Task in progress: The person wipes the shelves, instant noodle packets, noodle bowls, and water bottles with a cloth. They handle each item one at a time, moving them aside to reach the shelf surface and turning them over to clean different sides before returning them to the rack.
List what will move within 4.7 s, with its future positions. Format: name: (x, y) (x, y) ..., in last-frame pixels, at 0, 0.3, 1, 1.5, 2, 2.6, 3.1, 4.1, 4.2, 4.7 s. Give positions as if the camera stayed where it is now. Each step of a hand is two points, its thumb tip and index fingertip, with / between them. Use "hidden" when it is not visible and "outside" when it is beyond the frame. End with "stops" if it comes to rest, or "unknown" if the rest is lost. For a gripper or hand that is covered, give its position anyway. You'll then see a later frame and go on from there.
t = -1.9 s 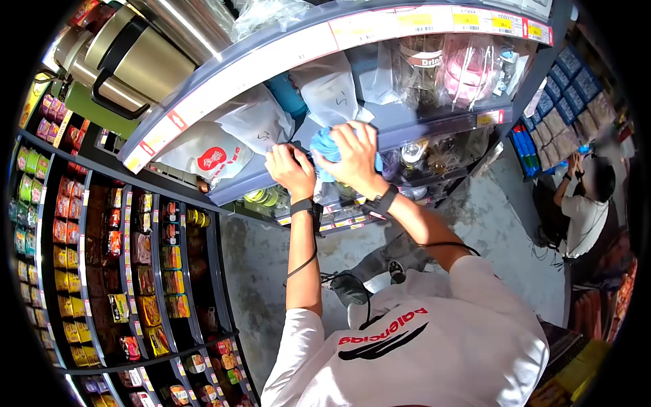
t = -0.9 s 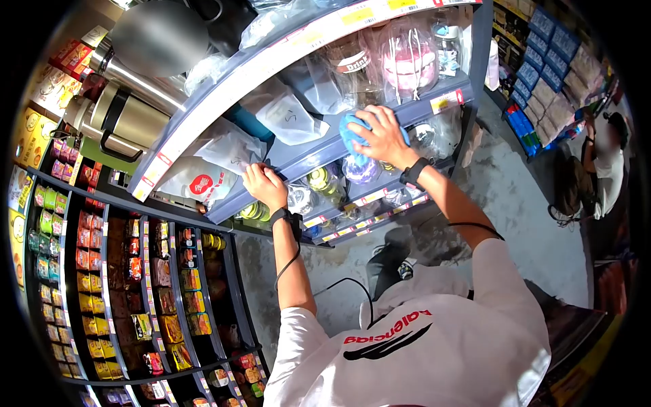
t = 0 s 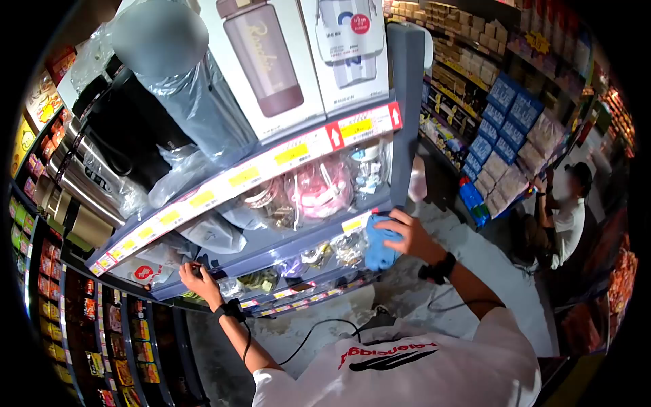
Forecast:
blue cleaning cloth: (380, 242) (420, 170) (406, 164) (393, 164) (372, 142) (362, 105) (346, 117) (272, 170) (270, 171) (313, 201)
left hand: (202, 263)/(199, 264) (216, 258)/(215, 260) stops
right hand: (388, 233)/(381, 220) (419, 161)/(437, 141) (394, 149)/(414, 116) (389, 129)/(417, 112) (372, 120)/(419, 100) (356, 93)/(377, 65) (336, 109)/(363, 93) (262, 163)/(268, 142) (263, 164)/(268, 145) (321, 186)/(325, 165)

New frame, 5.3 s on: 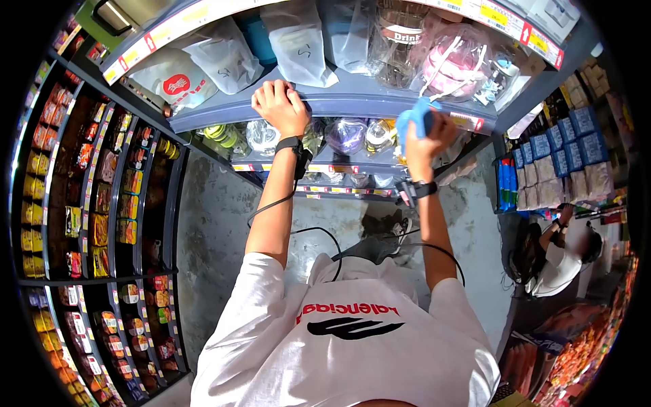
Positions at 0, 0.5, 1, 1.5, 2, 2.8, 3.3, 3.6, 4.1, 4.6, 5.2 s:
blue cleaning cloth: (415, 120) (342, 118) (431, 131) (306, 117) (243, 125) (296, 108) (467, 134) (423, 206) (394, 214) (384, 161) (374, 162)
left hand: (291, 87)/(288, 87) (292, 87)/(290, 87) (292, 87)/(288, 87) (275, 96)/(275, 91) (209, 120)/(205, 109) (263, 113)/(251, 90) (271, 102)/(253, 93) (270, 108)/(252, 93) (339, 189)/(340, 170) (343, 174)/(340, 157) (343, 161)/(334, 159)
right hand: (408, 115)/(426, 103) (351, 123)/(353, 100) (432, 119)/(448, 110) (311, 122)/(302, 100) (212, 138)/(212, 129) (313, 108)/(299, 91) (466, 145)/(481, 125) (443, 178)/(431, 177) (401, 200)/(402, 194) (385, 169)/(393, 153) (373, 160)/(381, 156)

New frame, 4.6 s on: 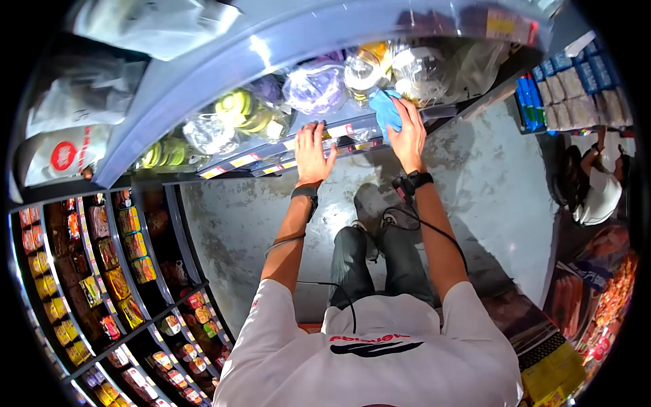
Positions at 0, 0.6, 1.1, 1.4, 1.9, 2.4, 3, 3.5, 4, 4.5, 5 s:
blue cleaning cloth: (386, 110) (372, 113) (375, 121) (371, 123) (344, 135) (369, 122) (379, 116) stops
left hand: (333, 141)/(322, 121) (329, 124)/(316, 125) (320, 118)/(315, 127) (317, 118)/(315, 127) (317, 121)/(314, 129) (316, 119)/(314, 127) (314, 130)/(311, 128) (312, 271)/(300, 260) (309, 283)/(294, 278) (306, 285)/(289, 278) (322, 289)/(305, 284)
right hand: (390, 120)/(395, 96) (369, 110)/(379, 103) (371, 115)/(382, 106) (363, 121)/(379, 109) (344, 127)/(355, 114) (369, 114)/(379, 110) (376, 110)/(389, 104) (377, 109)/(390, 103) (381, 114)/(393, 101) stops

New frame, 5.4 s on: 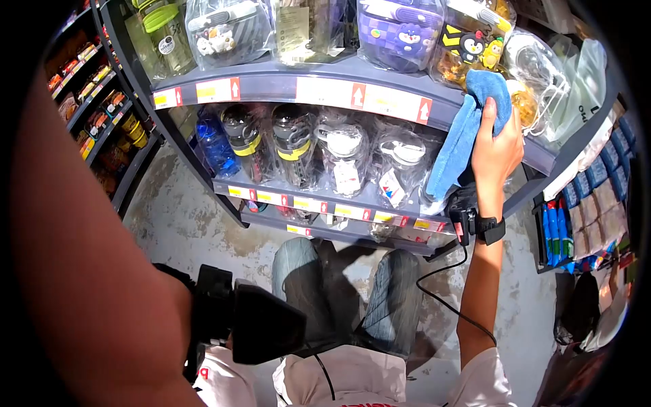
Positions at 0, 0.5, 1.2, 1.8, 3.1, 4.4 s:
blue cleaning cloth: (470, 122) (470, 123) (471, 121) (472, 118) (446, 81) (374, 85)
tall green water bottle in plastic wrap: (305, 27) (305, 27) (305, 27) (305, 27) (305, 27) outside
right hand: (489, 98)/(497, 100) (485, 97)/(495, 98) (480, 103)/(501, 104) (483, 98)/(504, 98) (453, 110)/(463, 95) (367, 104)/(407, 63)

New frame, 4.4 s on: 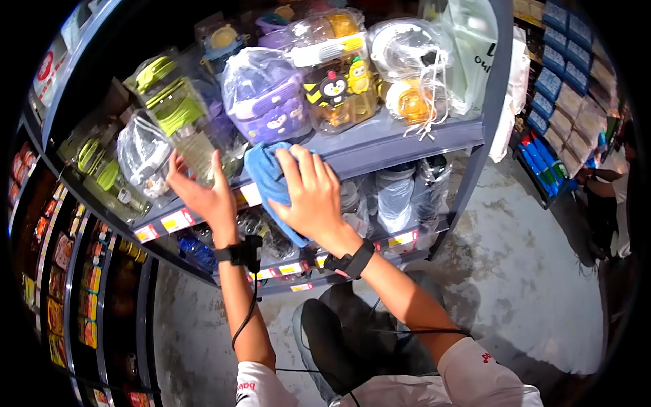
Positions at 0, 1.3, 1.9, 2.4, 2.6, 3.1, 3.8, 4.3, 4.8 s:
blue cleaning cloth: (269, 178) (304, 186) (274, 142) (306, 158) (272, 180) (173, 224) (218, 208) (323, 148) (232, 265)
tall green water bottle in plastic wrap: (181, 114) (196, 112) (223, 166) stops
left hand: (218, 150)/(176, 148) (227, 153)/(181, 139) (318, 171)/(298, 133) (316, 164)/(298, 147) (271, 180)/(255, 165) (161, 216)/(148, 211) (202, 192)/(189, 187) (337, 164)/(329, 146) (219, 258)/(209, 256)
right hand: (274, 192)/(281, 147) (310, 182)/(311, 134) (312, 178)/(307, 142) (349, 154)/(350, 127) (338, 157)/(347, 126) (345, 153)/(348, 130) (344, 153)/(346, 134) (348, 152)/(348, 130) (345, 154)/(342, 136)

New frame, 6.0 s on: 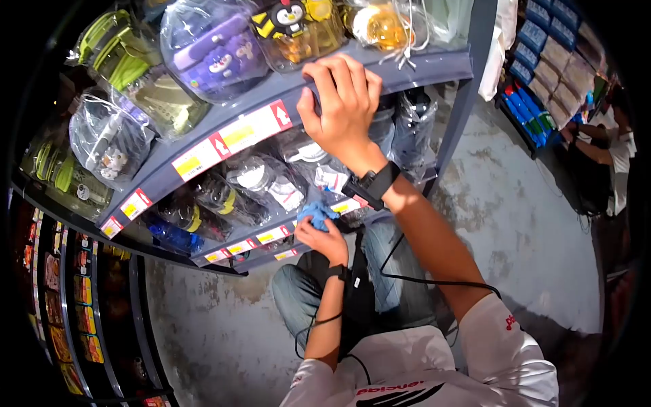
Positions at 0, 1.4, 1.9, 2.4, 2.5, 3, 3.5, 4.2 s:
blue cleaning cloth: (316, 214) (316, 228) (317, 227) (359, 215) (377, 207) (424, 184) (365, 200) (365, 204)
left hand: (324, 224)/(310, 222) (294, 243)/(292, 222) (302, 241)/(287, 218) (305, 241)/(287, 219) stops
right hand: (309, 93)/(311, 74) (328, 221)/(315, 202) (329, 221)/(318, 203) (381, 206)/(373, 191) (395, 202)/(392, 185) (431, 182)/(438, 170) (379, 200)/(371, 176) (378, 201)/(374, 180)

